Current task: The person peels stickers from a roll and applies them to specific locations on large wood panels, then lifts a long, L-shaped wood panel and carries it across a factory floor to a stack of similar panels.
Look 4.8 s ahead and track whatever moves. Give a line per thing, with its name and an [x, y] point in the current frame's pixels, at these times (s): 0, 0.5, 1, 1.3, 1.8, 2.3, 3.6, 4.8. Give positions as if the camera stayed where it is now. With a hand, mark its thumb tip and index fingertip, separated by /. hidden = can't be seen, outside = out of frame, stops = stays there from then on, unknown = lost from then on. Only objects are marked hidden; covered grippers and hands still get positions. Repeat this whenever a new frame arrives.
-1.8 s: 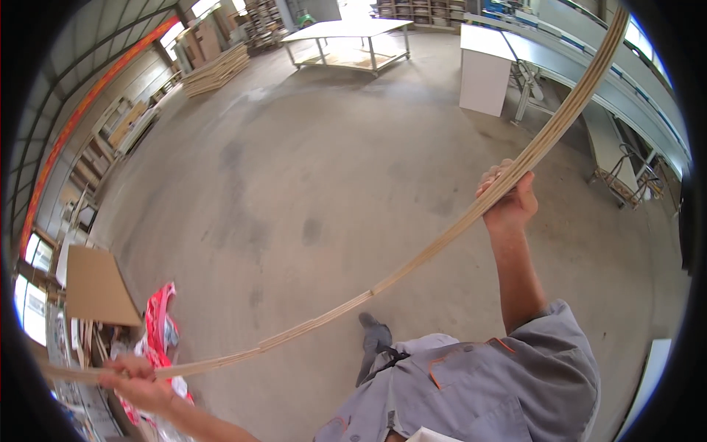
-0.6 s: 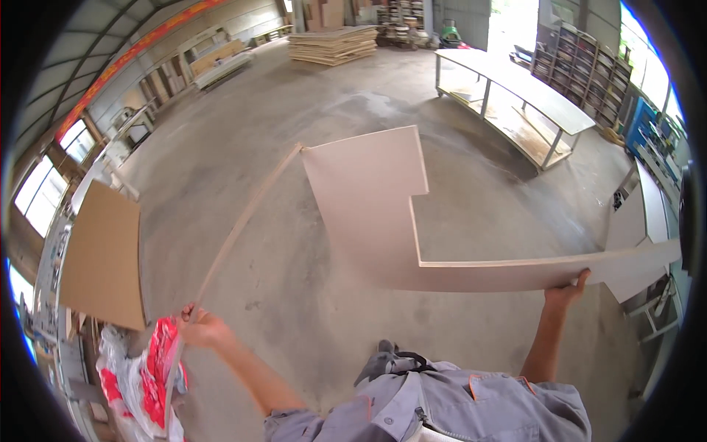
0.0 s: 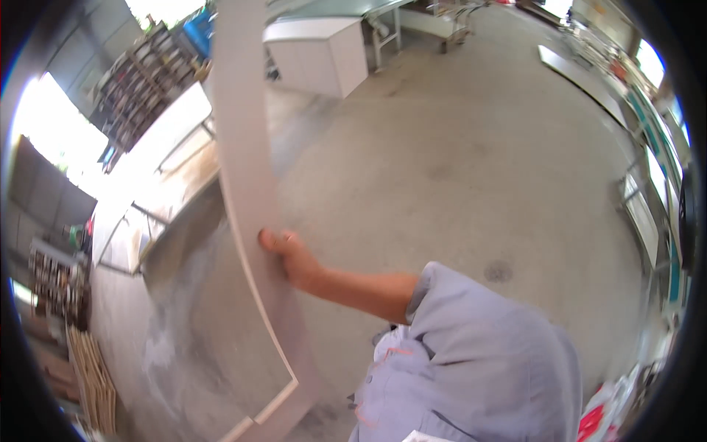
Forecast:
L-shaped wood panel: [263, 260] [154, 334] [120, 362] [102, 379] [87, 378] [84, 390] [83, 407] [92, 418]
left hand: outside outside/[112, 438] unknown
right hand: [264, 225]/[249, 235] [128, 336]/[132, 331] [101, 353]/[104, 353] [86, 378]/[89, 378] [82, 384]/[84, 383] [79, 395]/[81, 395] unknown

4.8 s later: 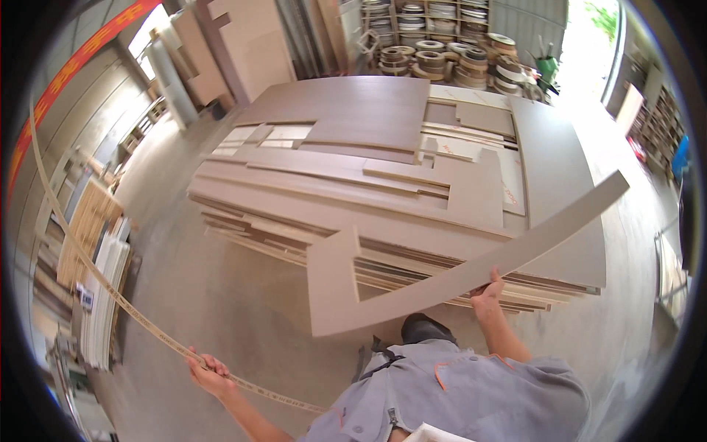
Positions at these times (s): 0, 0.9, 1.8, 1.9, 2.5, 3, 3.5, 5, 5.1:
L-shaped wood panel: [453, 284] [350, 232] [312, 153] [312, 153] [327, 147] [323, 154] [321, 158] [318, 164] [318, 164]
long thin wood strip with tab: [138, 317] [152, 169] [202, 133] [203, 136] [203, 140] [226, 129] [239, 137] [320, 162] [322, 153]
left hand: [187, 358]/[193, 346] [172, 183]/[178, 184] [205, 146]/[214, 144] [206, 149]/[215, 148] [213, 161]/[219, 165] [232, 143]/[239, 148] [240, 146]/[246, 150] [266, 150]/[267, 145] [260, 141]/[261, 135]
right hand: [495, 266]/[487, 263] [369, 210]/[362, 210] [339, 186]/[342, 184] [350, 177]/[354, 169] [363, 159]/[363, 144] [363, 165]/[358, 156] [349, 167]/[348, 155] [374, 176]/[372, 154] [388, 170]/[390, 146]

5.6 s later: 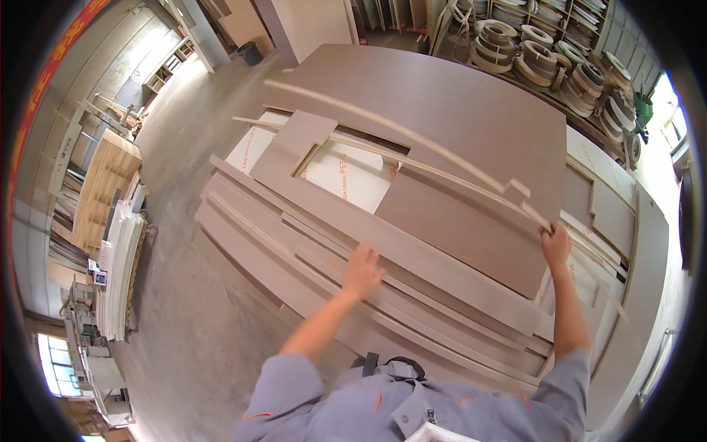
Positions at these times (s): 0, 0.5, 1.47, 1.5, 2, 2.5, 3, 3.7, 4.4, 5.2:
long thin wood strip with tab: [475, 172] [448, 143] [435, 147] [435, 147] [435, 147] [435, 147] [435, 147] [435, 147] [435, 169] [478, 266]
long thin wood strip with tab: [418, 165] [418, 165] [428, 166] [430, 166] [476, 191] [511, 214] [529, 229] [528, 191] [439, 165] [487, 271]
left hand: [383, 272]/[376, 250] [382, 287]/[375, 268] [382, 286]/[375, 269] [382, 286]/[375, 270] [383, 287]/[375, 270] [381, 285]/[375, 269] [382, 283]/[376, 267] [382, 283]/[375, 267] [376, 293]/[370, 278] [380, 284]/[373, 271]
right hand: [544, 229]/[548, 226] [501, 178]/[509, 166] [476, 189]/[481, 193] [481, 191]/[486, 194] [553, 239]/[556, 240] [626, 310]/[627, 311] [642, 380]/[642, 381] [589, 273]/[590, 274] [487, 210]/[489, 213] [501, 327]/[507, 322]

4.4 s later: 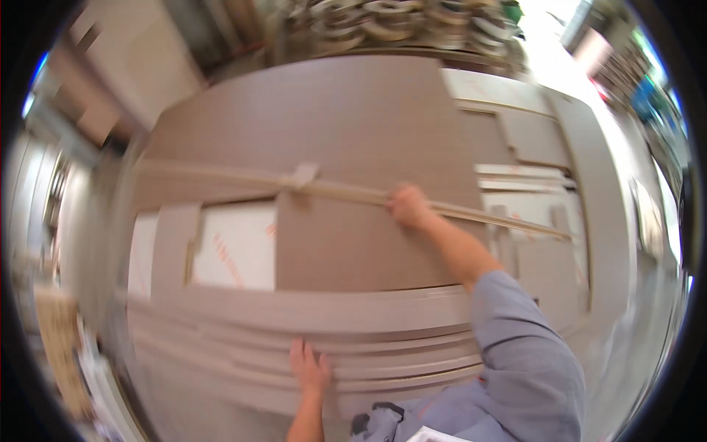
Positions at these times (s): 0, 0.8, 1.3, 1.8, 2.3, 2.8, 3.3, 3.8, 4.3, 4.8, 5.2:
long thin wood strip with tab: [320, 192] [416, 289] [446, 404] [570, 404] [630, 381] [633, 369] [636, 361] [647, 368] hidden hidden hidden
long thin wood strip with tab: [323, 187] [417, 281] [451, 400] [571, 401] [628, 379] [630, 366] [635, 359] [646, 367] hidden hidden hidden
left hand: [326, 355]/[312, 345] [324, 350]/[310, 340] [437, 392]/[432, 384] [596, 381]/[590, 390] [648, 357]/[646, 360] unknown
right hand: [398, 208]/[402, 210] [473, 332]/[477, 323] outside/[491, 441] [564, 441]/[571, 437] outside [583, 439]/[586, 434] [594, 432]/[595, 430] [605, 428]/[606, 426] unknown

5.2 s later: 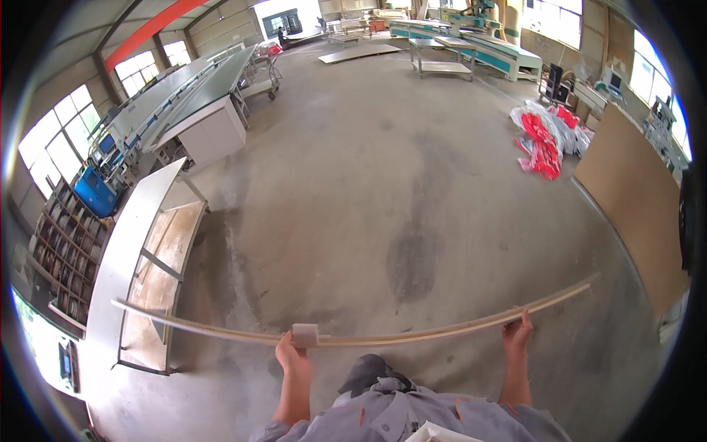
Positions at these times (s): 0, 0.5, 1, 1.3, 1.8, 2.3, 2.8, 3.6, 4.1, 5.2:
long thin wood strip with tab: [342, 344] [360, 197] [349, 126] [344, 108] [350, 77] [351, 59] [360, 47] [362, 39] [368, 34] [379, 30]
long thin wood strip with tab: [342, 339] [360, 195] [349, 125] [344, 107] [350, 76] [351, 59] [360, 46] [361, 38] [368, 34] [379, 30]
left hand: [289, 332]/[289, 332] [329, 195]/[330, 196] [313, 119]/[317, 123] [305, 122]/[308, 124] [326, 66]/[327, 68] [326, 60]/[328, 61] [340, 42]/[341, 43] [345, 40]/[347, 41] [353, 36]/[354, 37] [368, 28]/[369, 29]
right hand: [526, 309]/[517, 308] [501, 177]/[497, 180] [441, 125]/[439, 126] [411, 90]/[410, 91] [419, 87]/[419, 88] [400, 58]/[399, 60] [409, 51]/[408, 52] [396, 38]/[395, 38] [400, 35]/[400, 35] [411, 33]/[410, 34]

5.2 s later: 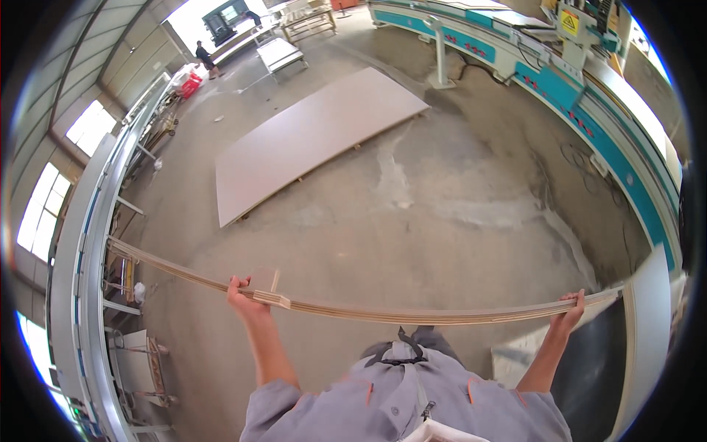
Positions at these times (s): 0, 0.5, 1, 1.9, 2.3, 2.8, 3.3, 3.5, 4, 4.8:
long thin wood strip with tab: [331, 314] [370, 151] [394, 51] [373, 11] [364, 2] [350, 4] outside outside outside outside
long thin wood strip with tab: [329, 308] [367, 148] [391, 49] [371, 11] [362, 2] [348, 4] outside outside outside outside
left hand: [232, 278]/[240, 280] [304, 156]/[311, 158] [353, 46]/[360, 46] [350, 14]/[354, 16] [352, 4]/[350, 5] [341, 3]/[340, 3] outside outside stops
right hand: [583, 289]/[577, 296] [530, 127]/[528, 130] [509, 67]/[508, 69] [445, 5]/[443, 8] outside outside outside outside stops

